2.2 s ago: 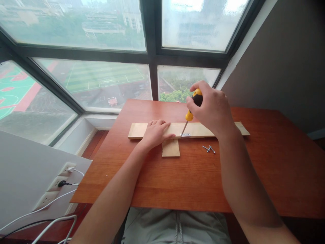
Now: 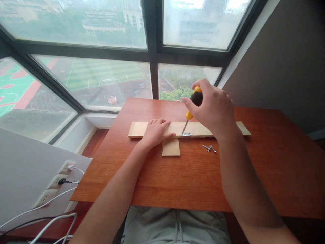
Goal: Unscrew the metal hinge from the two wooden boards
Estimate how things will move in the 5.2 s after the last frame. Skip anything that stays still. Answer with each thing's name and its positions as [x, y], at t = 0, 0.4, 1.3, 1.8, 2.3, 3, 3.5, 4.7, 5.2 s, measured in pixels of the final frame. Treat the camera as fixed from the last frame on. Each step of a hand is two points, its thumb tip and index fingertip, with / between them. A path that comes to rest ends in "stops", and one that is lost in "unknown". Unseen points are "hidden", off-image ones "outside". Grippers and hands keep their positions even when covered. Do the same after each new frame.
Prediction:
right hand: [189, 100]/[192, 91] [189, 100]/[192, 89] [190, 99]/[193, 91] [192, 99]/[191, 88] [191, 99]/[190, 88] [187, 99]/[192, 91] [190, 98]/[191, 94] [188, 98]/[185, 95] [194, 106]/[182, 99]

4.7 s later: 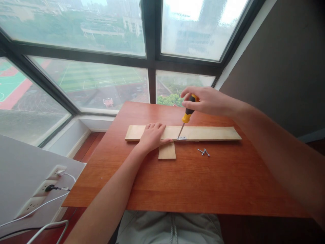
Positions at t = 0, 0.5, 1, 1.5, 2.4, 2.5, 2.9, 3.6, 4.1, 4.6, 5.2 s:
right hand: [184, 105]/[181, 101] [189, 112]/[179, 106] [187, 107]/[183, 104] [185, 106]/[186, 106] [182, 105]/[185, 104] [182, 103]/[185, 103] [184, 105]/[185, 105] [188, 110]/[183, 105] [189, 112]/[183, 108] [189, 111]/[182, 106] [186, 111]/[183, 105]

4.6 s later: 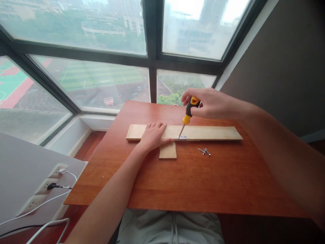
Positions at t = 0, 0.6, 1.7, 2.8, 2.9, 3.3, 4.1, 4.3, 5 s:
right hand: [190, 110]/[183, 105] [187, 110]/[184, 104] [185, 104]/[185, 100] [189, 109]/[183, 104] [187, 107]/[183, 104] stops

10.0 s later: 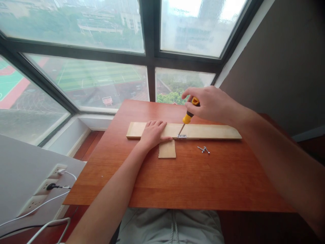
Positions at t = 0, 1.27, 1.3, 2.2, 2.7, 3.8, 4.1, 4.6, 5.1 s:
yellow and black screwdriver: [188, 116] [188, 115] [189, 115] [189, 115] [189, 114] [186, 116] [214, 106] [195, 134] [201, 133]
right hand: [187, 105]/[183, 101] [187, 104]/[187, 102] [188, 107]/[185, 102] [186, 104]/[189, 97] [188, 107]/[188, 99] [178, 105]/[181, 96] [209, 83]/[212, 82] [176, 133]/[182, 134] [178, 135]/[180, 135]

